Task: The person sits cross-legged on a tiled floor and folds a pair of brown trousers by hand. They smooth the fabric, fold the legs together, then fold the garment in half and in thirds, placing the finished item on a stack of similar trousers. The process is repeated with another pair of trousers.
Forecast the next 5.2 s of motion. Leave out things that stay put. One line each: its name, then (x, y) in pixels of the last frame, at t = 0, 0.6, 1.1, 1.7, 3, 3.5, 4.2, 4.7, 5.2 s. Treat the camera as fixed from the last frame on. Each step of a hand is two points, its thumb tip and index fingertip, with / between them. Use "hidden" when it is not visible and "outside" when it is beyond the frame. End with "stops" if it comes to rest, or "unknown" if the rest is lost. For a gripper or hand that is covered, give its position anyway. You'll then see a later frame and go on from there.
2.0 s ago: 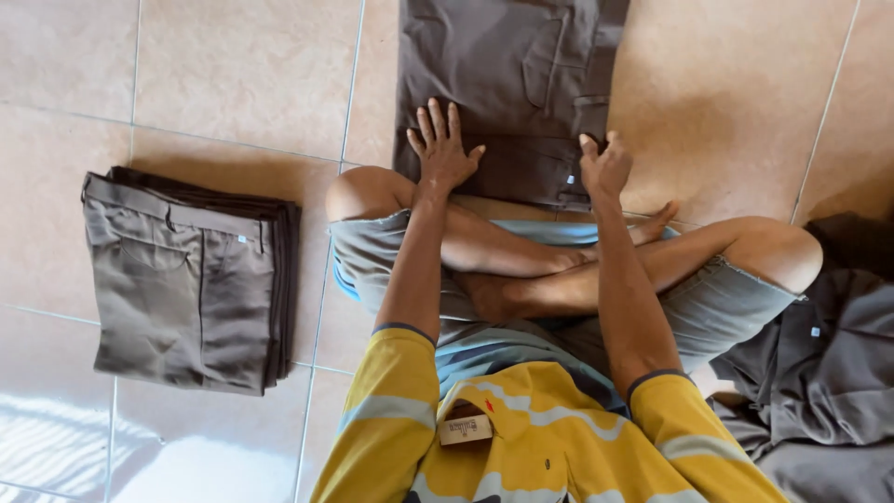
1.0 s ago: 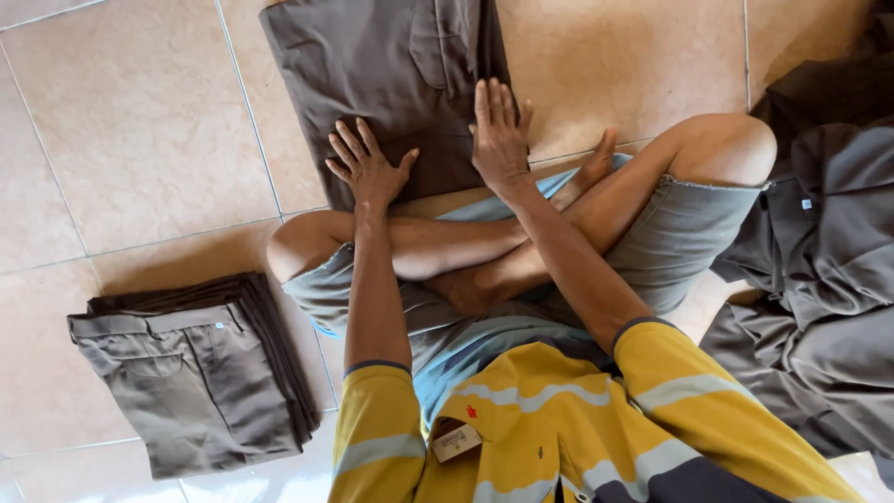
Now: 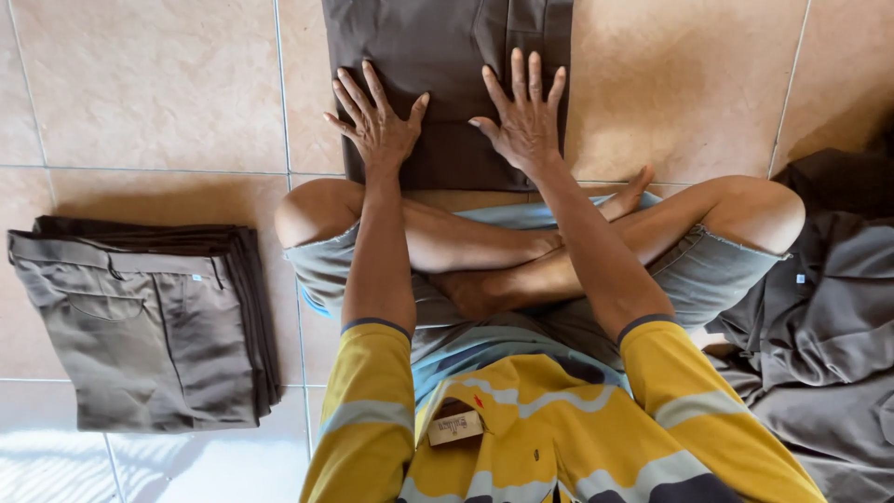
left hand: (427, 94)/(364, 65) (421, 91)/(362, 64) (383, 112)/(350, 102) (413, 103)/(364, 86) (368, 108)/(345, 111) (407, 100)/(333, 92) (414, 96)/(341, 83) (399, 94)/(327, 85) (391, 109)/(332, 100)
right hand: (469, 120)/(484, 65) (492, 113)/(502, 66) (556, 96)/(582, 87) (521, 107)/(556, 67) (545, 93)/(573, 92) (527, 102)/(571, 65) (532, 95)/(574, 58) (539, 93)/(591, 62) (535, 94)/(580, 81)

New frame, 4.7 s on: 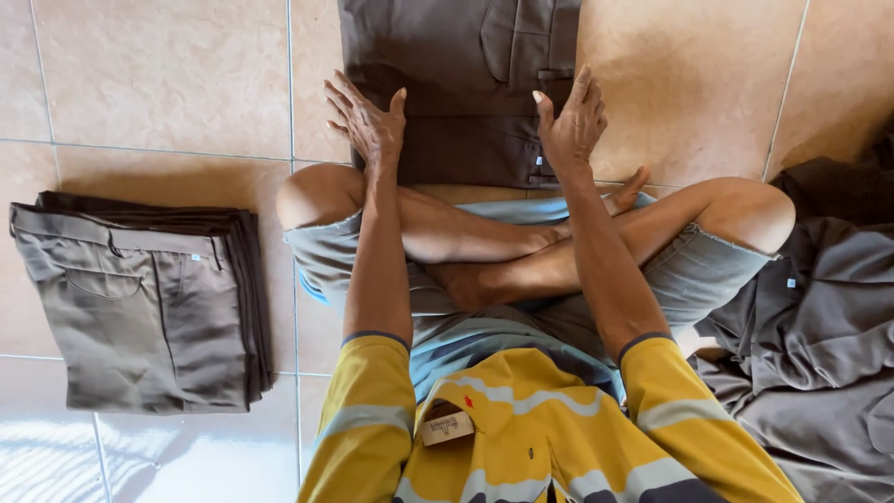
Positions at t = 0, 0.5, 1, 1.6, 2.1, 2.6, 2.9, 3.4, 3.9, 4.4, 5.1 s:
folded brown trousers: (461, 77) (461, 77) (461, 73) (464, 72) (462, 71) (456, 55) (407, 57) (187, 139) (72, 331) (179, 302) (177, 283)
left hand: (403, 88)/(334, 75) (395, 102)/(338, 90) (388, 101)/(348, 99) (390, 102)/(346, 99) (388, 105)/(359, 98) (376, 114)/(365, 97) (322, 120)/(309, 106) (59, 290)/(25, 281) outside (165, 403)/(165, 409) (172, 391)/(150, 449)
right hand: (539, 93)/(590, 65) (536, 94)/(579, 84) (540, 88)/(576, 88) (539, 84)/(577, 83) (539, 78)/(570, 71) (538, 53)/(555, 37) (488, 23)/outside (194, 49)/(195, 25) unknown

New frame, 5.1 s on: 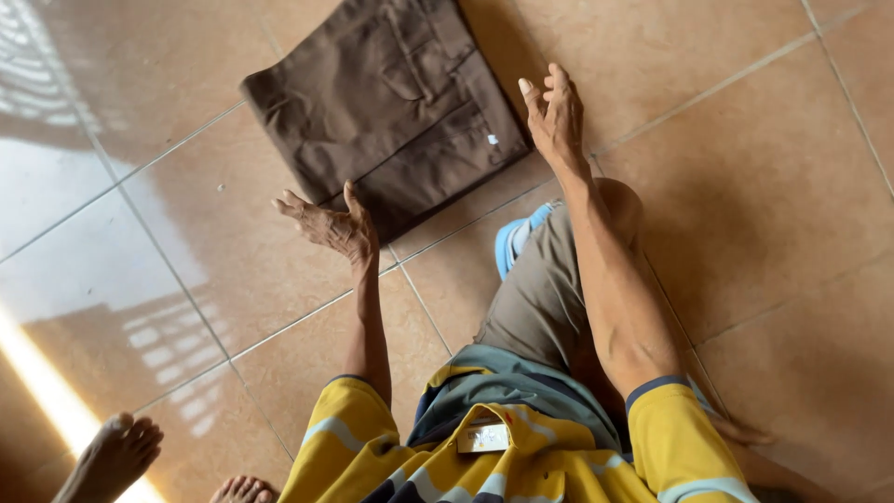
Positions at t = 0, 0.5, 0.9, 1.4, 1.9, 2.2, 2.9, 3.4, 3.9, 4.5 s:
loose brown trousers: hidden hidden outside outside outside outside outside outside outside (778, 300)
left hand: (347, 180)/(286, 194) (647, 173)/(610, 111) outside outside outside outside outside outside outside (695, 263)/(677, 220)
right hand: (526, 83)/(552, 65) (836, 264)/(874, 267) outside outside outside outside outside outside (886, 418)/outside (772, 387)/(799, 410)

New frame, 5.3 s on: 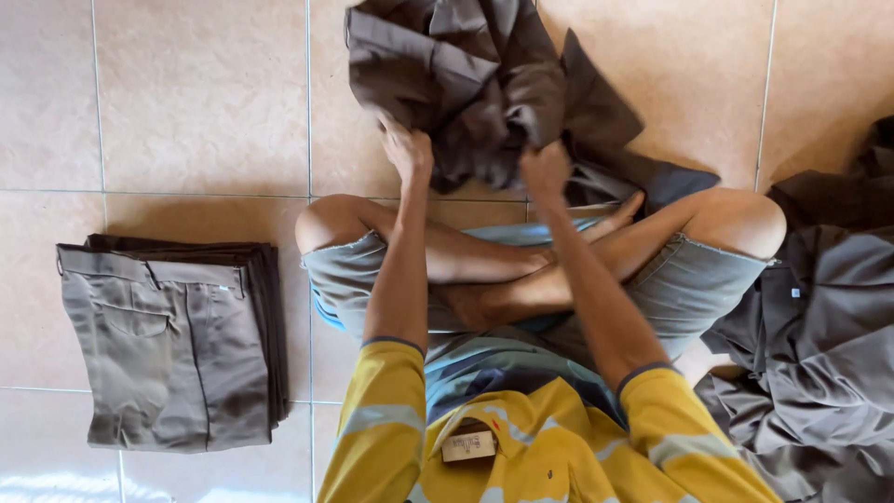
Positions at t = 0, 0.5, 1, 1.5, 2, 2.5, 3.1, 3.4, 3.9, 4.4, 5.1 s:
loose brown trousers: (475, 91) (409, 89) (492, 107) (474, 109) (487, 121) (514, 118) (518, 116) (514, 119) (509, 119) (477, 127) (506, 119)
left hand: (417, 131)/(376, 108) (432, 139)/(410, 106) (417, 155)/(432, 134) (460, 171)/(444, 130) (472, 179)/(468, 146) (505, 156)/(454, 92) (558, 132)/(526, 129) (554, 141)/(527, 61) (533, 124)/(536, 107) (386, 131)/(379, 137) (567, 124)/(580, 111)
right hand: (527, 144)/(540, 153) (477, 216)/(474, 206) (535, 113)/(569, 89) (534, 163)/(549, 129) (486, 162)/(498, 144) (612, 111)/(610, 124) (594, 132)/(588, 89) (571, 129)/(569, 118) (560, 140)/(558, 108) (555, 222)/(567, 203) (572, 171)/(576, 152)

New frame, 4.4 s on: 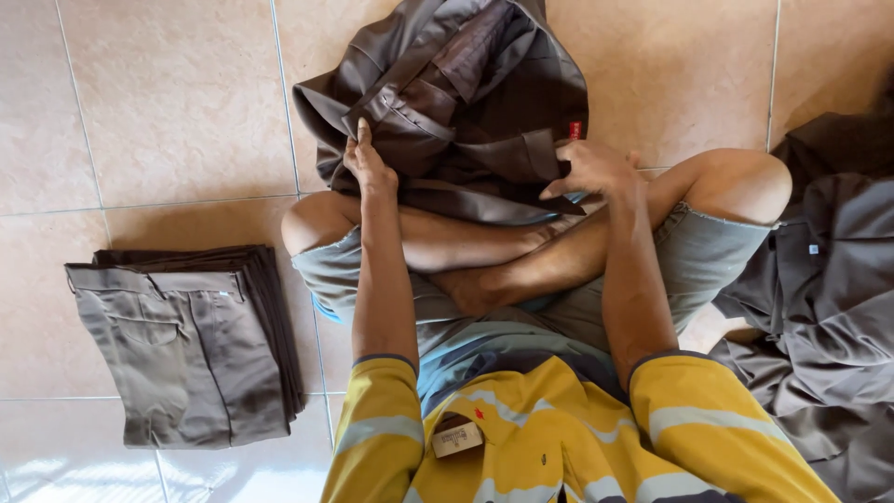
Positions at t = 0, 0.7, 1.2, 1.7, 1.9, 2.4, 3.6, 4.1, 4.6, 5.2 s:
loose brown trousers: (454, 105) (459, 101) (456, 103) (442, 85) (433, 85) (453, 107) (497, 101) (497, 93) (500, 97) (495, 87)
left hand: (363, 118)/(359, 124) (534, 98)/(546, 81) (535, 123)/(549, 83) (443, 19)/outside (348, 8)/(345, 19) (298, 65)/(287, 70) (265, 136)/(253, 139) (282, 136)/(271, 137) (284, 137)/(272, 139) (285, 136)/(275, 143)
right hand: (540, 199)/(553, 177) (545, 147)/(549, 126) (554, 118)/(553, 100) (430, 189)/(419, 149) (454, 163)/(439, 152) (487, 178)/(476, 137) (517, 146)/(531, 138) (641, 103)/(649, 101) (559, 118)/(547, 102) (574, 78)/(570, 82)

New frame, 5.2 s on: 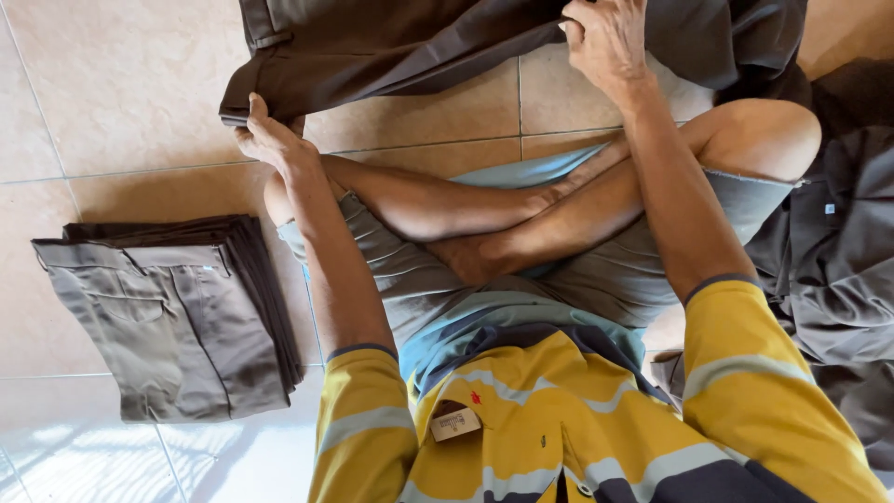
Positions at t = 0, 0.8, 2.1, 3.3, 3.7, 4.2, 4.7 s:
loose brown trousers: (489, 35) (513, 35) (500, 55) (488, 23) outside outside (367, 5)
left hand: (254, 96)/(245, 104) (256, 98)/(244, 105) (246, 102)/(241, 111) (255, 74)/(199, 112) (465, 30)/outside outside (171, 16)/outside
right hand: (577, 22)/(573, 27) outside (570, 94)/(557, 90) (573, 28)/(573, 26) (547, 20)/(537, 18) (594, 16)/(598, 6) (570, 42)/(593, 49)

